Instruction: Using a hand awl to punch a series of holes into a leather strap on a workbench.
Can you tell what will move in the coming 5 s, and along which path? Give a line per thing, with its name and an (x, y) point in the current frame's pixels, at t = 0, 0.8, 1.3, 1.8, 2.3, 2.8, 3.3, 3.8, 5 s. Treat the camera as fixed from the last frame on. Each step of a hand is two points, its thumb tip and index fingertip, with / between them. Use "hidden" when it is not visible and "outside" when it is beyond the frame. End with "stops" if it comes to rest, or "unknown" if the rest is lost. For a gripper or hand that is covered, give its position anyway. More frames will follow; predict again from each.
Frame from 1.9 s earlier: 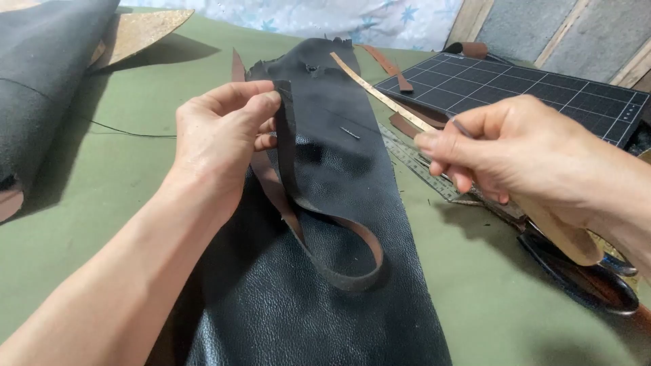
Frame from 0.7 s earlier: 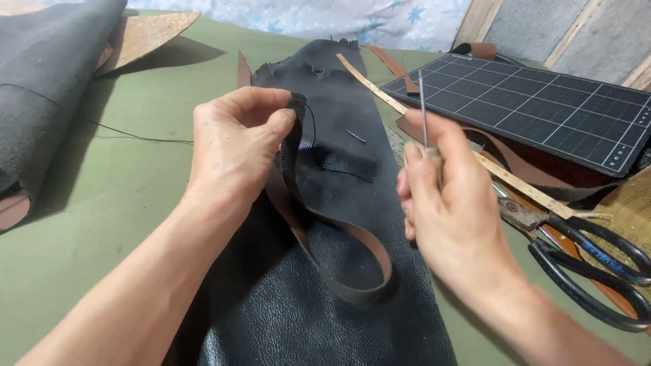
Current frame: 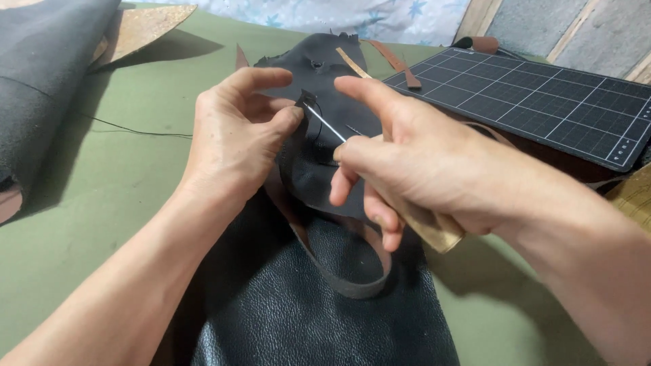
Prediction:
black and brown leather strap: (323, 216) (340, 219) (341, 219) (341, 219) (341, 219) (341, 219) (341, 217) (342, 218) (329, 227)
wooden-handled awl: (402, 203) (420, 190) (420, 191) (415, 190) (409, 193) (407, 195) (407, 195) (400, 203) (387, 210)
black thread: (140, 132) (151, 120) (155, 117) (153, 117) (150, 111) (151, 114) (159, 106) (153, 120) (158, 130)
left hand: (294, 110)/(294, 82) (306, 136)/(323, 75) (310, 141)/(327, 80) (310, 140)/(327, 84) (310, 140)/(324, 87) (313, 141)/(326, 90) (321, 136)/(312, 126) (321, 138)/(308, 132) (301, 144)/(307, 150)
right hand: (347, 164)/(338, 77) (376, 172)/(338, 110) (378, 175)/(340, 119) (369, 170)/(344, 121) (360, 168)/(332, 132) (359, 170)/(331, 131) (363, 169)/(334, 128) (359, 176)/(329, 130) (325, 157)/(342, 177)

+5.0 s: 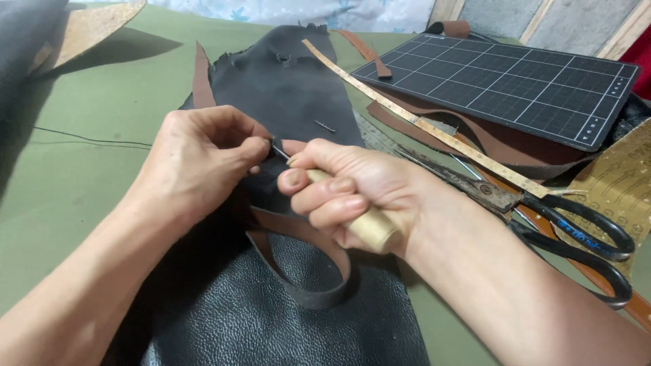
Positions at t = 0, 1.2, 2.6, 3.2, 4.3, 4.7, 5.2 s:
black and brown leather strap: (297, 229) (303, 232) (295, 231) (293, 223) (296, 219) (298, 219) (294, 216)
wooden-handled awl: (351, 208) (366, 169) (399, 147) hidden (343, 159) (345, 157) (353, 156)
black thread: (94, 140) (105, 149) (66, 146) (70, 146) (65, 136) (71, 138) (71, 138)
left hand: (261, 145)/(267, 150) (256, 129)/(268, 122) (240, 103)/(247, 103) (227, 104)/(239, 104) (223, 103)/(238, 97) (234, 103)/(247, 100) (231, 108)/(250, 102)
right hand: (283, 157)/(302, 178) (295, 136)/(288, 138) (349, 107)/(299, 93) unknown

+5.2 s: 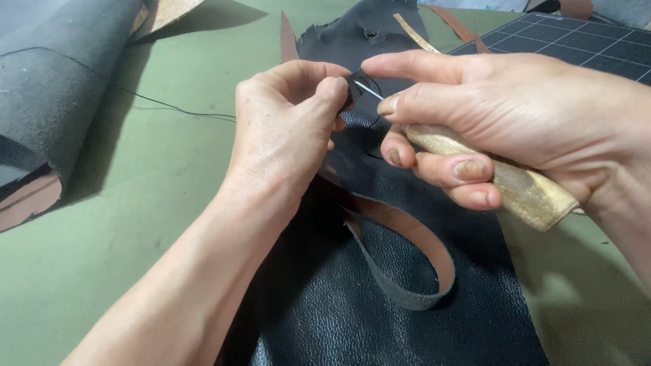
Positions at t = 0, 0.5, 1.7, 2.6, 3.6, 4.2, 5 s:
wooden-handled awl: (468, 155) (477, 158) (480, 162) (495, 180) (472, 175) (429, 201) (442, 208)
black thread: (178, 109) (183, 111) (184, 112) (187, 113) (188, 111) (192, 113) (186, 115)
left hand: (336, 87)/(354, 83) (343, 94)/(355, 91) (338, 93)/(354, 93) (345, 102)/(360, 105) (351, 107)/(363, 105) (347, 108)/(358, 110) (342, 130)/(335, 135)
right hand: (389, 112)/(367, 66) (394, 122)/(362, 72) (402, 125)/(363, 73) (411, 139)/(361, 82) (383, 122)/(363, 99) (384, 146)/(357, 104) (358, 131)/(387, 161)

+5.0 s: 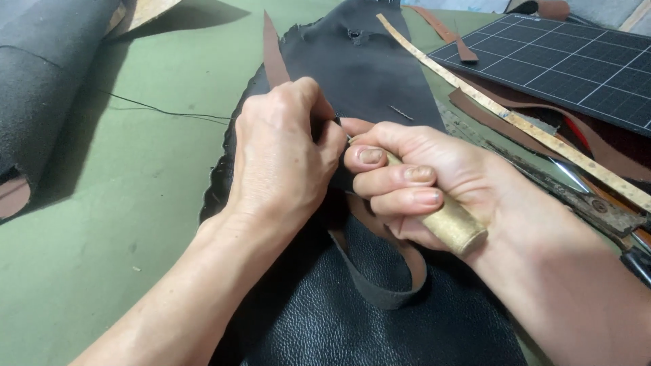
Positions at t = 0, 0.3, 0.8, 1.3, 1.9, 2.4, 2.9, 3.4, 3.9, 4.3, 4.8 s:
black and brown leather strap: (368, 222) (372, 231) (361, 259) (363, 259) (362, 261) (363, 260) (360, 266) (360, 261) (364, 259) (367, 256) (341, 187)
wooden-handled awl: (427, 203) (417, 215) (400, 209) (395, 207) (394, 204) (408, 198) (396, 204) (398, 202) (399, 200) (390, 200) (403, 155)
black thread: (168, 112) (169, 109) (162, 106) (161, 106) (162, 107) (165, 106) (165, 105) (171, 105) (176, 100) (174, 95) (134, 75)
left hand: (328, 127)/(322, 132) (330, 133)/(324, 142) (326, 117)/(328, 117) (319, 119)/(329, 114) (326, 113)/(333, 119) (322, 123)/(339, 110) (325, 122)/(333, 115) (329, 121)/(340, 124) (334, 122)/(344, 126) (346, 97)/(349, 94) (342, 51)/(343, 54)
right hand: (344, 128)/(373, 157) (343, 135)/(371, 167) (358, 141)/(350, 122) (354, 147)/(350, 120) (354, 147)/(347, 120) (358, 142)/(361, 139) (351, 150)/(341, 113) (356, 147)/(350, 122) (359, 142)/(356, 124) (360, 128)/(357, 97) (365, 119)/(369, 54)

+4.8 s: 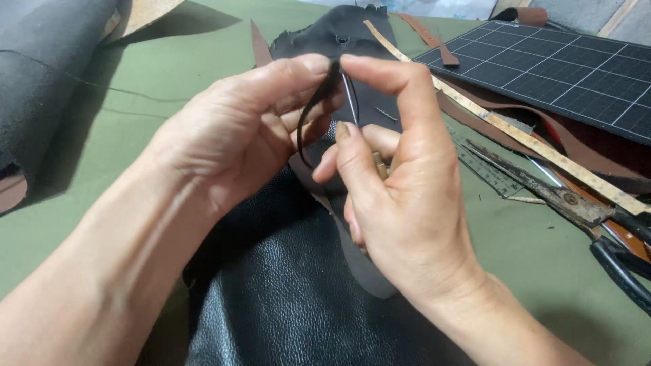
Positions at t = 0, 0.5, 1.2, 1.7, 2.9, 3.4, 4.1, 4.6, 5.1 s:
black and brown leather strap: (323, 193) (308, 173) (313, 160) (313, 152) (317, 164) (318, 167) (328, 176) (330, 187) (331, 194)
wooden-handled awl: (376, 163) (372, 152) (352, 108) (359, 101) (359, 112) (365, 117) (371, 113) (378, 122) (389, 161)
black thread: (127, 91) (117, 92) (118, 87) (114, 80) (122, 91) (133, 90) (147, 99) (169, 73) (163, 71)
left hand: (320, 68)/(323, 70) (308, 64)/(298, 44) (316, 65)/(301, 51) (327, 72)/(301, 53) (326, 82)/(314, 76) (338, 80)/(338, 87) (354, 84)/(324, 60) (353, 87)/(349, 58) (352, 71)/(365, 65)
right hand: (341, 130)/(344, 72) (332, 121)/(345, 43) (345, 113)/(340, 43) (355, 114)/(363, 7) (362, 130)/(354, 68) (364, 134)/(361, 78) (368, 127)/(369, 79) (387, 148)/(373, 65) (377, 153)/(368, 71)

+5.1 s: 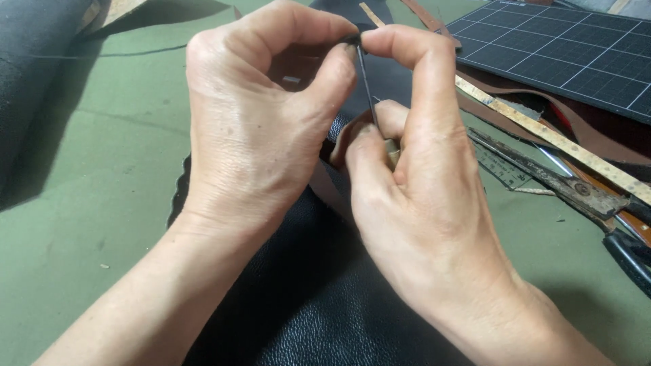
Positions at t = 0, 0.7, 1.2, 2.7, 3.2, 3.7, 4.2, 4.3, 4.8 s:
black and brown leather strap: (325, 188) (353, 224) (352, 258) (354, 274) (354, 271) (353, 269) (361, 268) (358, 267) (353, 265)
wooden-handled awl: (389, 150) (386, 198) (386, 209) (379, 250) (381, 247) (372, 229) (374, 229) (374, 231) (376, 238)
black thread: (127, 54) (152, 86) (141, 108) (181, 91) (186, 92) (170, 97) (152, 87) (149, 90) (177, 79)
left hand: (344, 50)/(359, 42) (339, 94)/(356, 84) (320, 94)/(344, 108) (321, 133)/(317, 140) (324, 131)/(322, 137) (323, 126)/(322, 127) (318, 123)/(307, 139) (315, 124)/(301, 146) (318, 137)/(312, 149)
right hand: (375, 142)/(363, 49) (376, 136)/(375, 43) (359, 145)/(336, 75) (345, 167)/(328, 129) (348, 167)/(333, 128) (345, 168)/(339, 106) (344, 169)/(326, 122) (342, 169)/(326, 123) (349, 171)/(331, 127)

